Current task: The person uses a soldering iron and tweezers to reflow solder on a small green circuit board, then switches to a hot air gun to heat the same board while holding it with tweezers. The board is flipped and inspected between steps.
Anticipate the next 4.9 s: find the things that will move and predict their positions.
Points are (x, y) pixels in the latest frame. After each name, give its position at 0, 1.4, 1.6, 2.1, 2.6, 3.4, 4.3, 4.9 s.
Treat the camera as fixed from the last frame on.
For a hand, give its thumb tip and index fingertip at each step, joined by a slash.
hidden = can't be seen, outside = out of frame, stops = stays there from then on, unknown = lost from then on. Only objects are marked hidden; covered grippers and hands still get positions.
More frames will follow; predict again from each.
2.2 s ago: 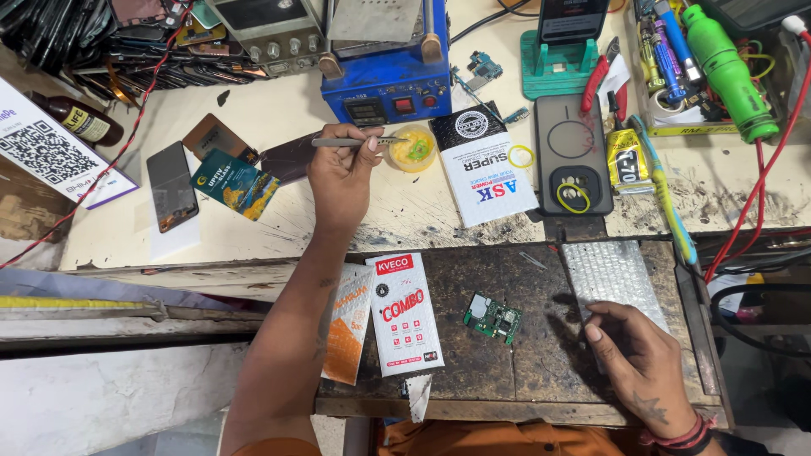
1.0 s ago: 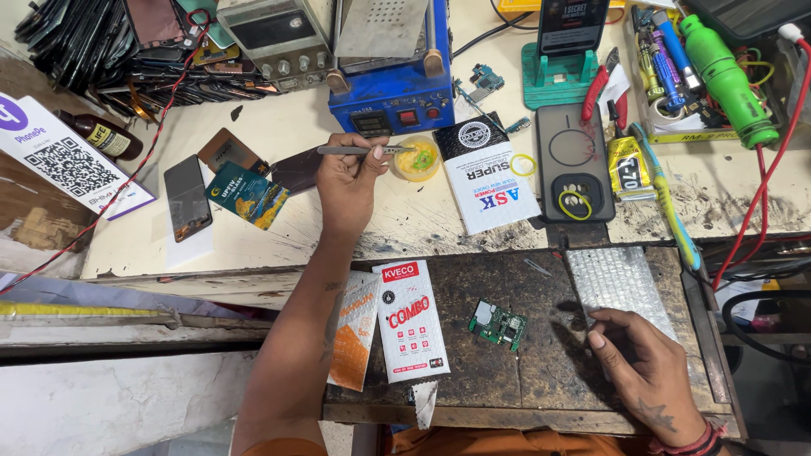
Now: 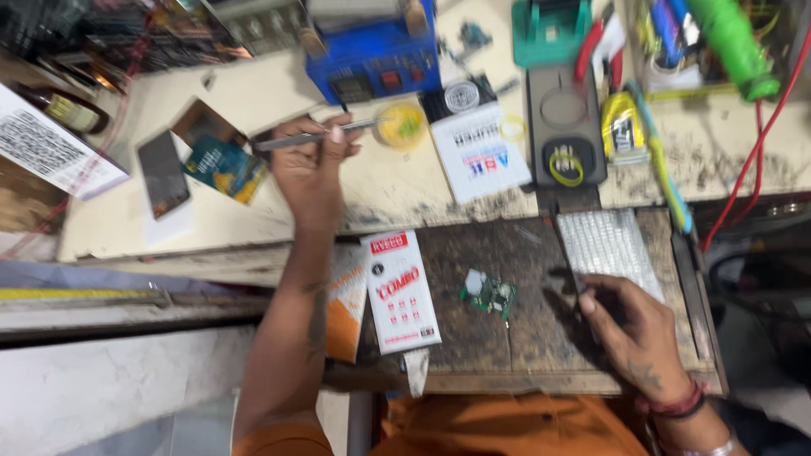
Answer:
metal tweezers: (317, 136) (443, 302) (448, 308) (445, 328) (452, 345) (446, 332) stops
left hand: (339, 129)/(322, 124) (464, 308)/(456, 298) (468, 314)/(461, 304) (471, 328)/(462, 323) (476, 338)/(466, 337) (470, 327)/(463, 325) (469, 330)/(461, 328) (467, 334)/(458, 332)

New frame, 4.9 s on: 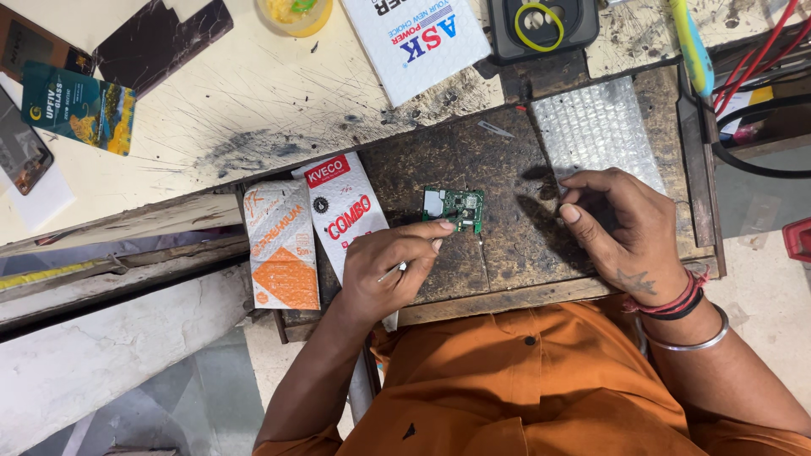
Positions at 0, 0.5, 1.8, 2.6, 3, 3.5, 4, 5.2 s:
metal tweezers: (409, 260) (376, 250) (174, 54) (229, 118) (245, 114) stops
small green circuit board: (454, 209) (454, 209) (454, 209) (454, 209) (454, 209) (455, 212) (456, 221) (473, 154)
small thin metal blade: (495, 129) (495, 129) (495, 129) (495, 129) (495, 129) (484, 148) (512, 181) (522, 136)
left hand: (438, 249)/(427, 251) (396, 241)/(385, 245) (197, 44)/(178, 41) (247, 125)/(229, 100) (329, 194)/(300, 168) (453, 241)/(442, 190) (459, 241)/(456, 212) (474, 182)/(462, 149)
right hand: (562, 207)/(569, 184) (564, 205)/(568, 183) (561, 200)/(565, 176) (558, 201)/(564, 177) (505, 151)/(520, 129) (492, 145)/(505, 136) (528, 192)/(522, 173) (538, 165)/(545, 148)

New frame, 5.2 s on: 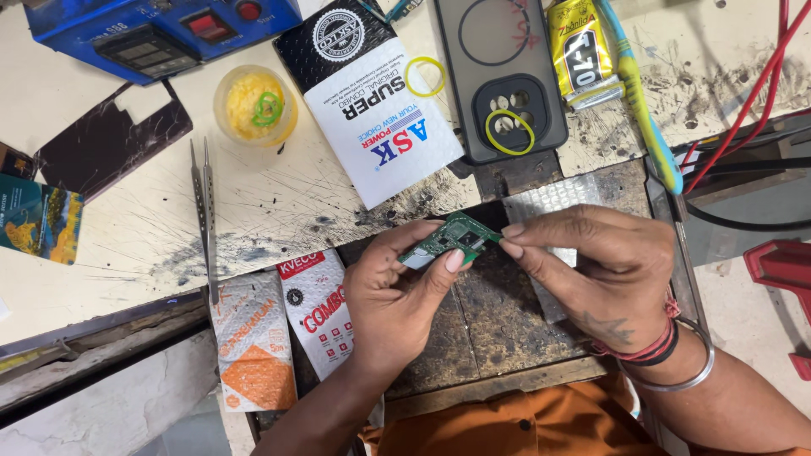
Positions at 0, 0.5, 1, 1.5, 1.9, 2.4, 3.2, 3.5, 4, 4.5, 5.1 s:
small thin metal blade: (499, 237) (493, 237) (489, 237) (486, 236) (484, 237) (485, 237) (481, 235) (478, 236) (477, 232) (471, 235) (470, 235)
right hand: (515, 246)/(520, 230) (511, 246)/(512, 231) (509, 244)/(508, 231) (506, 248)/(507, 230) (506, 247)/(504, 231) (506, 248)/(504, 230) (501, 245)/(501, 230) (498, 247)/(498, 229) (495, 244)/(494, 226) (491, 249)/(491, 231) (488, 252)/(488, 235)

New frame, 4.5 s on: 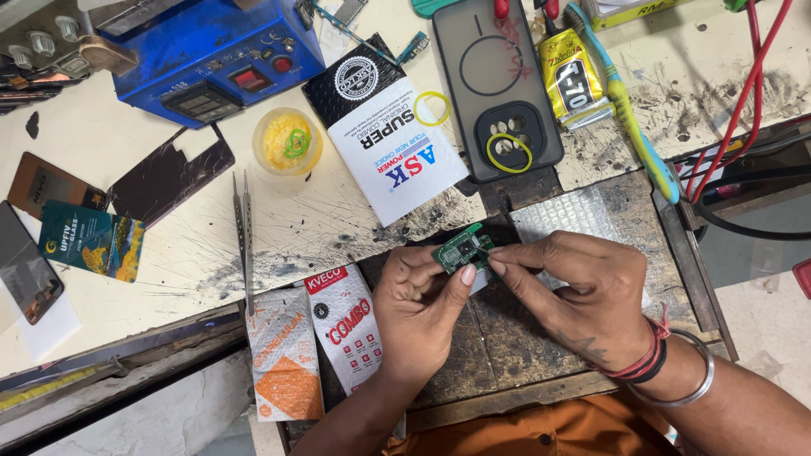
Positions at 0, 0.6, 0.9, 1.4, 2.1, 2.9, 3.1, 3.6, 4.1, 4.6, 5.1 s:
small green circuit board: (464, 253) (463, 254) (463, 254) (467, 259) (468, 261) (468, 263) (467, 263) (468, 264) (466, 289) (464, 295) (458, 288)
small thin metal blade: (483, 251) (482, 251) (483, 252) (483, 257) (481, 260) (482, 261) (483, 260) (482, 262) (538, 254) hidden hidden
left hand: (466, 276)/(446, 254) (466, 274)/(443, 256) (465, 273)/(442, 252) (470, 272)/(446, 243) (472, 273)/(449, 247) (475, 275)/(451, 250) (473, 274)/(452, 250) (473, 276)/(452, 250) (464, 293)/(457, 257) (444, 287)/(458, 251) (449, 267)/(453, 229)
right hand: (503, 264)/(502, 247) (500, 267)/(499, 251) (503, 265)/(502, 250) (509, 280)/(495, 264) (506, 283)/(490, 261) (506, 284)/(493, 262) (507, 285)/(491, 263) (505, 283)/(491, 263) (563, 269)/(555, 252) (593, 267)/(585, 241) outside

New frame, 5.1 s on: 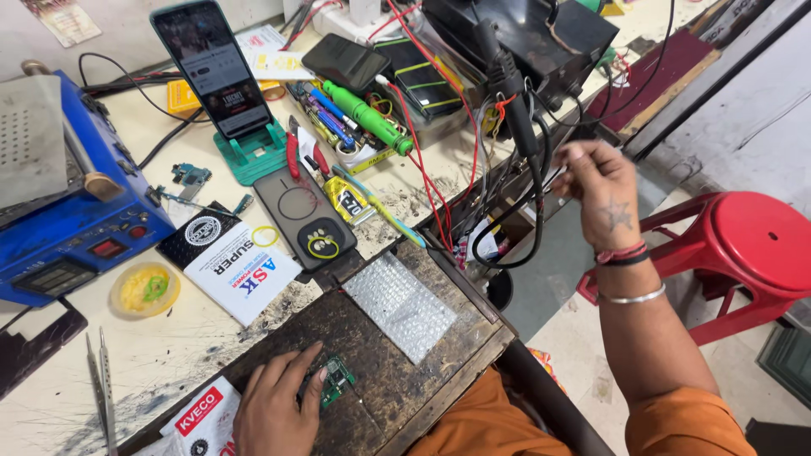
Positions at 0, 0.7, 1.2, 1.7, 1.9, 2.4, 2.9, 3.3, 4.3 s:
metal tweezers: (103, 393) (103, 393) (103, 393) (103, 393) (103, 393) (103, 393) (58, 452) outside (246, 411)
black hot air gun: (511, 95) (511, 95) (511, 95) (507, 88) (529, 47) (554, 179) (498, 255) (480, 310) (429, 329)
left hand: (323, 375)/(317, 342) (322, 367)/(317, 345) (310, 358)/(306, 341) (307, 361)/(303, 342) (302, 360)/(300, 341) (134, 431)/(82, 423) outside outside/(145, 451) (270, 401)/(261, 401)
right hand: (568, 155)/(555, 155) (610, 7)/(577, 16) (578, 113)/(545, 123) (548, 106)/(514, 105) (566, 88)/(538, 84) (614, 201)/(591, 174) (557, 268)/(542, 229) (547, 314)/(531, 275) (513, 333)/(496, 293)

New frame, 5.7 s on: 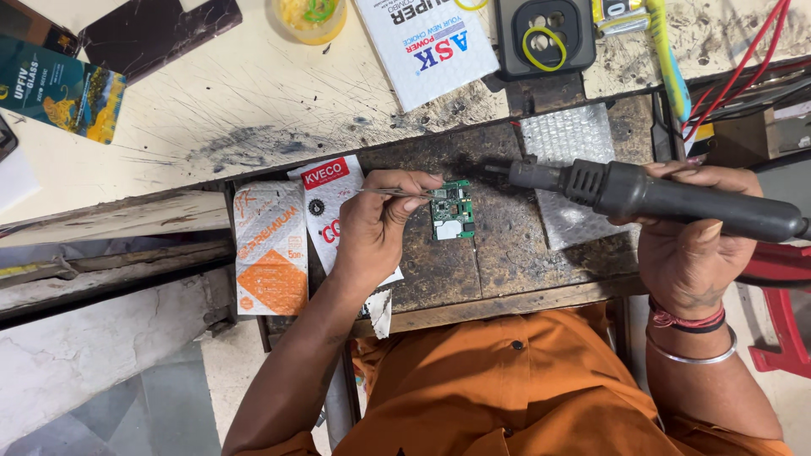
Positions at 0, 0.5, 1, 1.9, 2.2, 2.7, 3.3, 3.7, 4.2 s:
black hot air gun: (646, 195) (639, 199) (613, 186) (631, 197) (629, 199) (629, 200) (639, 187) (615, 162) (607, 185)
right hand: (709, 229)/(690, 190) (694, 230)/(677, 188) (676, 213)/(665, 191) (684, 225)/(673, 189) (679, 231)/(673, 191) (679, 228)/(673, 191) (718, 200)/(710, 161) (661, 148)/(662, 120) (649, 176)/(650, 144)

